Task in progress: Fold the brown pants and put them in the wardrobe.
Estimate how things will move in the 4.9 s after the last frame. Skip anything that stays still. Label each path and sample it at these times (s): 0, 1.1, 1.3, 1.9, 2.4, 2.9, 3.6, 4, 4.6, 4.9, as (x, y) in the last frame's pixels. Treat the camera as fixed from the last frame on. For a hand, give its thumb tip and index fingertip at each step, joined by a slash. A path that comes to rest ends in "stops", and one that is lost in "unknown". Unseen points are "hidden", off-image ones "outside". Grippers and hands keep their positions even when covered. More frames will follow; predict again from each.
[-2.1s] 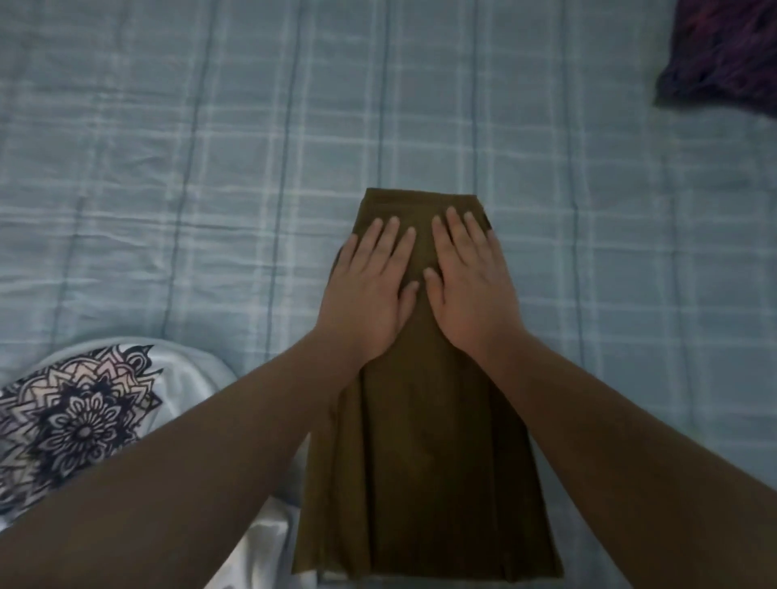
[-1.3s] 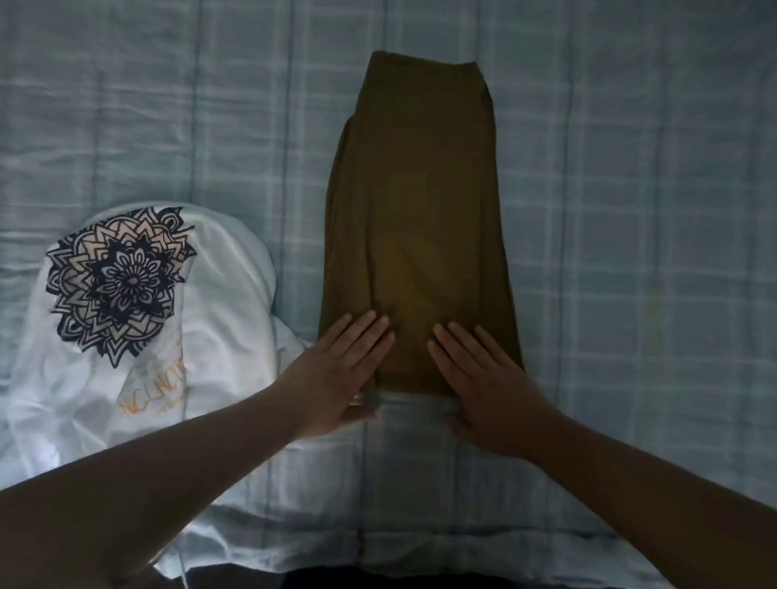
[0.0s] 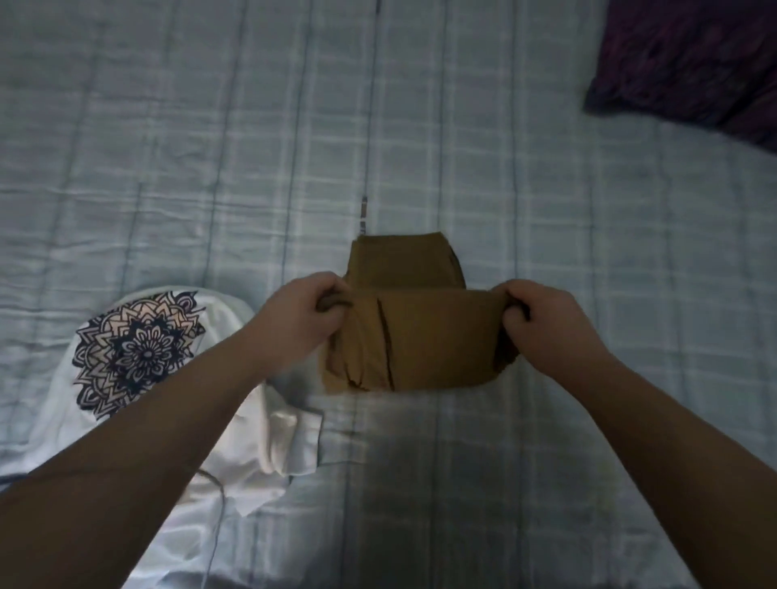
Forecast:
brown pants: (415, 325) (407, 299) (407, 299) (411, 295) (409, 340) (407, 364) (410, 366) (414, 368) (414, 372) (404, 406)
left hand: (340, 310)/(352, 304) (389, 310)/(382, 269) (396, 360)/(392, 308) (376, 361)/(379, 304) (369, 387)/(386, 354) (351, 334)/(345, 331) (383, 384)/(378, 342) (366, 363)/(349, 324) (377, 360)/(370, 364) (334, 409)/(337, 383)
right hand: (514, 308)/(490, 306) (430, 299)/(432, 262) (429, 362)/(424, 314) (451, 355)/(434, 308) (455, 389)/(429, 357) (465, 335)/(456, 329) (424, 370)/(427, 333) (466, 351)/(474, 319) (445, 361)/(458, 354) (474, 386)/(471, 363)

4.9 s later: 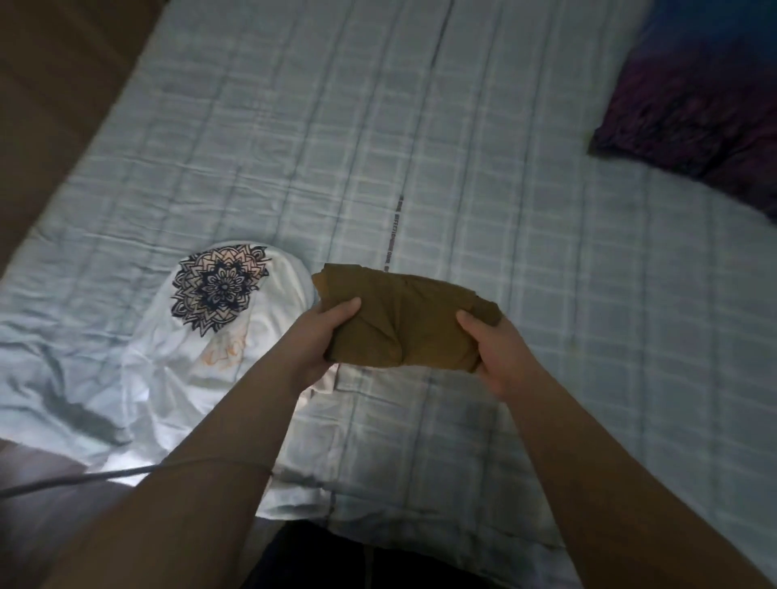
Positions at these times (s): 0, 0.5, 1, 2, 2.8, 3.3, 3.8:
brown pants: (407, 319) outside hidden hidden outside outside outside
left hand: (362, 302)/(365, 297) outside unknown
right hand: (455, 311)/(457, 303) (26, 324)/(80, 294) unknown

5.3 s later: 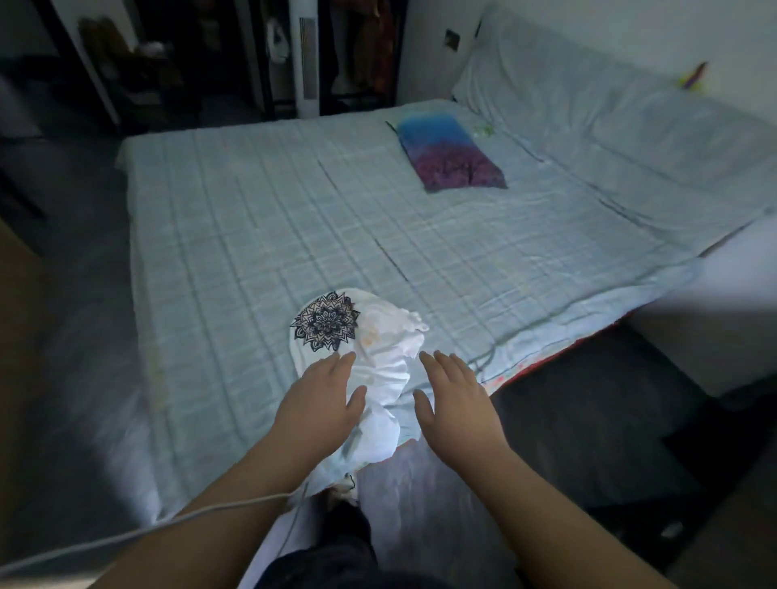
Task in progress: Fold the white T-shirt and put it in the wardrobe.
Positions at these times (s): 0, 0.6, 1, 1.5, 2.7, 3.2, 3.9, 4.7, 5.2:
white long-sleeved T-shirt with mandala print: (362, 358) (362, 358) (362, 358) (365, 364) (373, 371) (376, 362) (399, 316) (485, 203) (577, 166)
left hand: (363, 384)/(349, 350) (374, 333)/(368, 322) (368, 339)/(354, 333) (312, 340)/(294, 332) (333, 345)/(334, 344) (360, 295)/(368, 303) (376, 262)/(386, 244) (505, 67)/(503, 62) outside
right hand: (418, 390)/(425, 350) (424, 328)/(422, 315) (411, 316)/(401, 308) (343, 298)/(332, 290) (364, 315)/(349, 305) (361, 290)/(364, 290) (395, 243)/(380, 238) (458, 148)/(453, 137) (605, 21)/(598, 32)

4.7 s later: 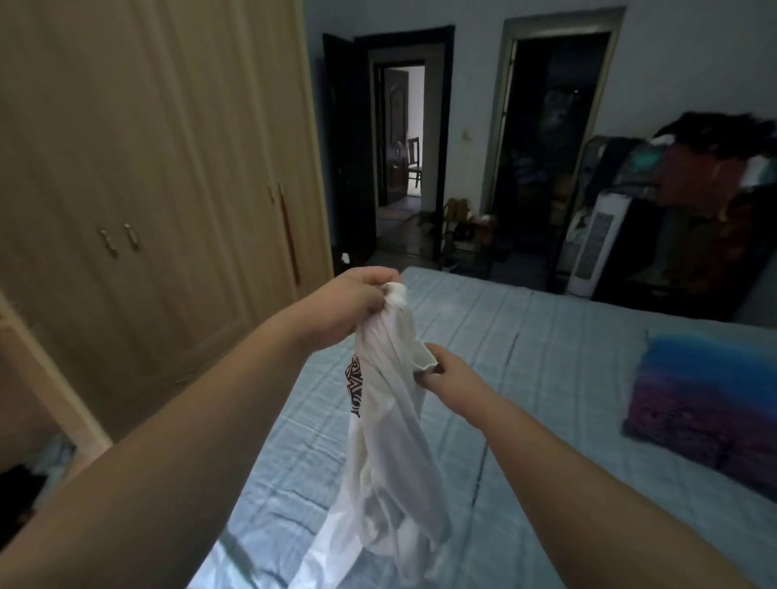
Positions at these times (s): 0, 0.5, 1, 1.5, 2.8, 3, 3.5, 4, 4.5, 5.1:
white long-sleeved T-shirt with mandala print: (391, 449) (377, 512) outside (501, 584) outside outside outside (534, 578) (518, 558) outside
left hand: (374, 315)/(390, 310) (348, 274)/(374, 270) (396, 233)/(396, 238) (451, 171)/(443, 188) (343, 298)/(350, 305) (318, 318)/(322, 322) (390, 361)/(385, 354) (487, 410)/(472, 413) (488, 426)/(480, 428) (487, 450)/(488, 436)
right hand: (412, 376)/(407, 361) (557, 314)/(563, 324) (728, 305)/outside outside outside outside outside (656, 478)/(673, 492) (588, 464)/(597, 470) (576, 476)/(581, 462)

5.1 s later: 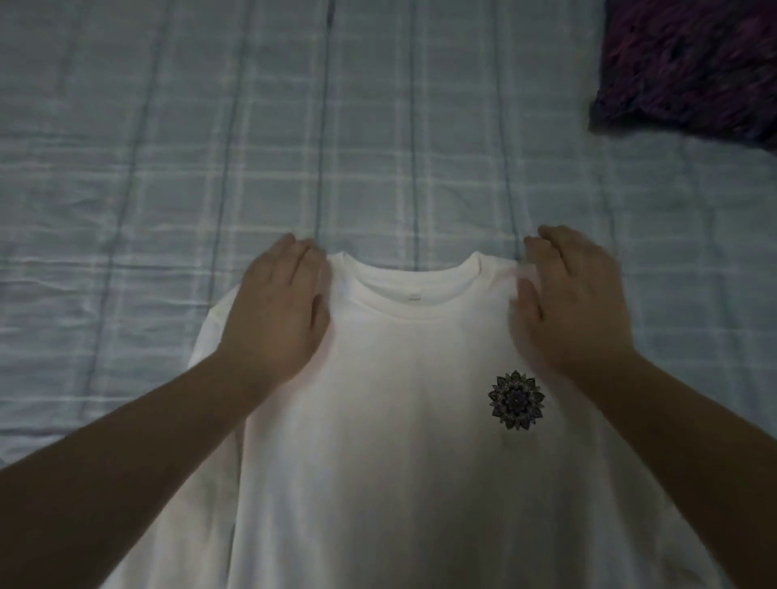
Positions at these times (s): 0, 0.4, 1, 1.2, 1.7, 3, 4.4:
white long-sleeved T-shirt with mandala print: (413, 468) (413, 468) (413, 468) (413, 468) (418, 496) outside outside
left hand: (317, 297)/(313, 255) (364, 329)/(342, 279) (245, 470)/(238, 413) outside/(117, 566) outside outside outside/(28, 555)
right hand: (528, 283)/(536, 243) (481, 320)/(502, 272) (382, 422)/(389, 362) (216, 584)/(207, 511) outside outside (123, 503)/(96, 510)

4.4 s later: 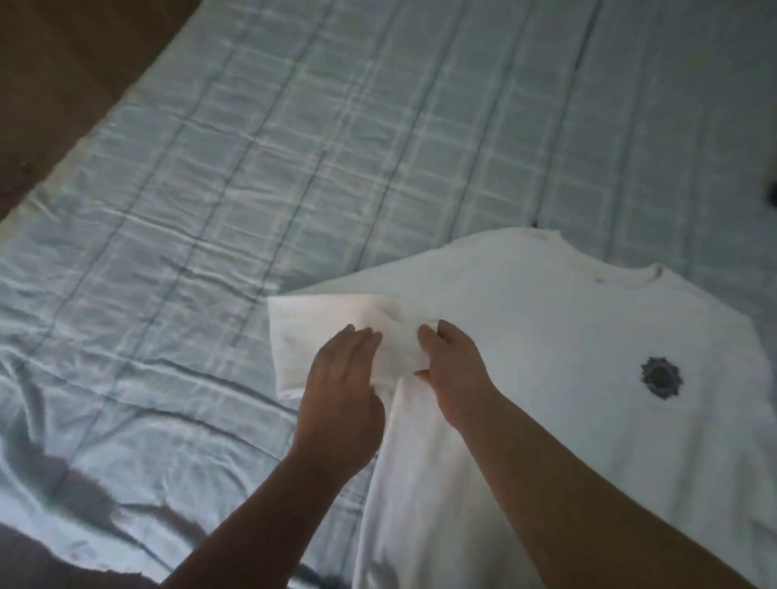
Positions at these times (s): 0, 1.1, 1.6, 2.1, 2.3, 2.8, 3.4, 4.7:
white long-sleeved T-shirt with mandala print: (559, 431) (668, 473) (684, 491) (684, 491) (695, 485) outside outside outside
left hand: (365, 394)/(374, 337) (613, 413)/(637, 363) (639, 405)/(644, 368) (761, 506)/outside (776, 528)/outside outside outside outside
right hand: (422, 331)/(405, 329) (744, 404)/(739, 401) (687, 430)/(689, 394) outside outside outside outside outside

